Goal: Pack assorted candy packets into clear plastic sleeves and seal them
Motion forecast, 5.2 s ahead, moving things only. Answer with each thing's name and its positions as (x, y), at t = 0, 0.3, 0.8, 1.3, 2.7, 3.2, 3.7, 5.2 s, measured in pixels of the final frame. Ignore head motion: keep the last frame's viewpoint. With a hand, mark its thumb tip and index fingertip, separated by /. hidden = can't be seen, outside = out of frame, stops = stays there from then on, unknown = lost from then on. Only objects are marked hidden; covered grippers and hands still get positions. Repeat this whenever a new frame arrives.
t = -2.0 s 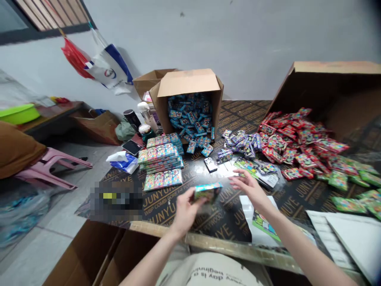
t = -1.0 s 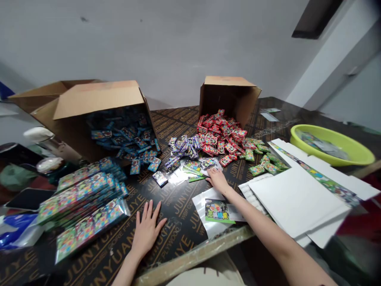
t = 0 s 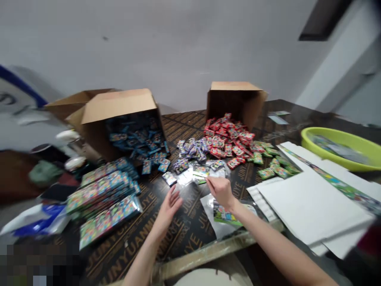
clear sleeve with green and black printed card: (205, 176) (169, 206) (175, 228) (174, 230) (183, 210) (176, 200) (177, 199) (174, 234)
left hand: (180, 200)/(176, 189) (164, 191)/(182, 189) (182, 220)/(189, 204) (175, 209)/(179, 213) unknown
right hand: (206, 184)/(204, 186) (170, 244)/(167, 221) (181, 216)/(187, 206) (184, 200)/(185, 185) (181, 209)/(182, 197) (177, 197)/(188, 200) (183, 210)/(186, 203) (178, 213)/(177, 211)

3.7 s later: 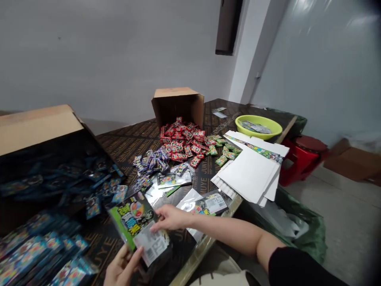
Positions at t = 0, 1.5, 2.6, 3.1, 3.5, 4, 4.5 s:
clear sleeve with green and black printed card: (140, 230) (145, 275) (146, 278) (136, 276) (133, 271) stops
blue candy packet: (120, 194) (120, 194) (120, 194) (120, 194) (120, 194) (114, 198) (136, 244)
left hand: (147, 250)/(142, 238) (118, 274)/(123, 265) (123, 276)/(128, 274) (89, 282)/(91, 280) outside outside (125, 253)/(130, 253)
right hand: (147, 240)/(152, 228) (138, 250)/(138, 247) (137, 255)/(134, 260) (152, 265)/(145, 250) (133, 228)/(130, 218) (108, 212)/(98, 195) (131, 277)/(129, 224)

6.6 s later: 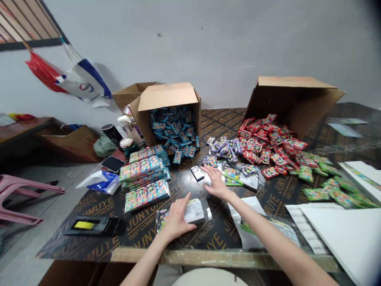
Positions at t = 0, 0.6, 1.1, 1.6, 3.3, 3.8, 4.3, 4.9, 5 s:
clear sleeve with green and black printed card: (183, 213) (175, 220) (183, 218) (187, 211) hidden (191, 213) (183, 221) (183, 221) (187, 218)
purple candy packet: (198, 172) (198, 201) (214, 205) (214, 204) hidden hidden hidden hidden hidden
red candy packet: hidden hidden hidden hidden hidden (267, 169) (221, 200) (219, 211) (223, 208)
left hand: (195, 229)/(192, 195) (196, 196)/(197, 201) (195, 231)/(196, 199) (193, 223)/(193, 192) unknown
right hand: (205, 188)/(201, 170) (200, 217)/(202, 180) (218, 217)/(214, 193) (216, 224)/(214, 194) (285, 154)/(294, 153) (268, 171)/(263, 165) (230, 216)/(233, 185) (224, 228)/(222, 196) (226, 226)/(223, 195)

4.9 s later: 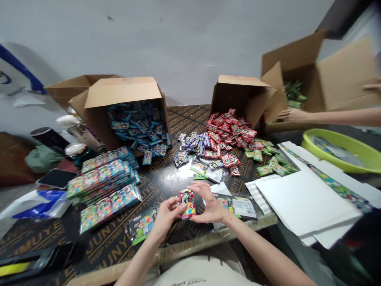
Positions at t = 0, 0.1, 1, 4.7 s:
clear sleeve with green and black printed card: (151, 223) (155, 219) (169, 207) (170, 205)
red candy packet: (188, 203) (191, 200) (197, 189) hidden
left hand: (185, 204)/(184, 200) (179, 205)/(177, 198) (168, 221)/(166, 196) (175, 209)/(170, 194)
right hand: (193, 217)/(189, 188) (195, 215)/(191, 187) (198, 203)/(203, 179) (245, 155)/(242, 146)

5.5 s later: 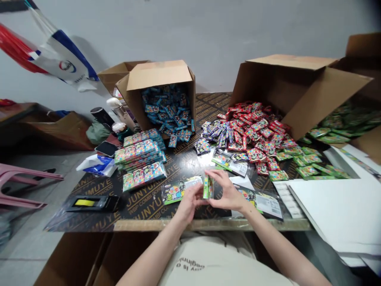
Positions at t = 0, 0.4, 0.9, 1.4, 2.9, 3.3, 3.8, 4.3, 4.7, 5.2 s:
clear sleeve with green and black printed card: (182, 191) (179, 192) (189, 189) (206, 195) (198, 191) (194, 187) (194, 187) (194, 187) (194, 187) (195, 191)
small clear sealing sticker: hidden hidden hidden hidden hidden hidden hidden (221, 179) (236, 182) (267, 165)
left hand: (205, 187)/(207, 188) (200, 192)/(197, 181) (193, 199)/(192, 172) (195, 177)/(200, 180) (192, 174)/(194, 172) (221, 187)/(219, 185) (221, 184)/(220, 186) (218, 183)/(219, 185) (230, 196)/(230, 198) (188, 176)/(185, 170)
right hand: (209, 202)/(204, 174) (213, 197)/(210, 174) (212, 196)/(208, 173) (212, 171)/(217, 163) (247, 181)/(249, 178) (242, 182)/(242, 177) (233, 183)/(228, 184) (226, 185)/(219, 177) (247, 174)/(254, 165) (260, 168)/(275, 159)

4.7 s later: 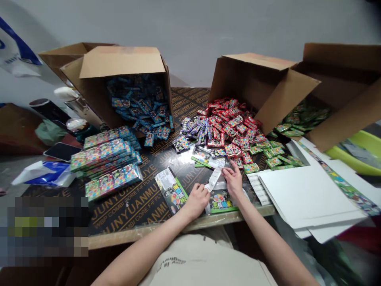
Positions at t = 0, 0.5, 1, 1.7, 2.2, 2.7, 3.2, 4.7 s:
clear sleeve with green and black printed card: (172, 191) (173, 193) (184, 192) (189, 199) (191, 200) (189, 202) (179, 192) (182, 203)
small clear sealing sticker: (214, 180) (241, 161) (181, 159) (188, 170) hidden hidden hidden hidden
left hand: (208, 194)/(208, 196) (166, 178)/(162, 171) (177, 175)/(175, 170) (186, 181)/(188, 179) (187, 181)/(189, 181) (190, 183)/(186, 185) (170, 174)/(169, 175) (178, 185)/(179, 186)
right hand: (224, 171)/(230, 161) (234, 165)/(247, 155) (191, 163)/(201, 141) (198, 177)/(202, 161) (195, 167)/(200, 139) (185, 175)/(188, 148) (197, 160)/(206, 144) (191, 178)/(192, 166)

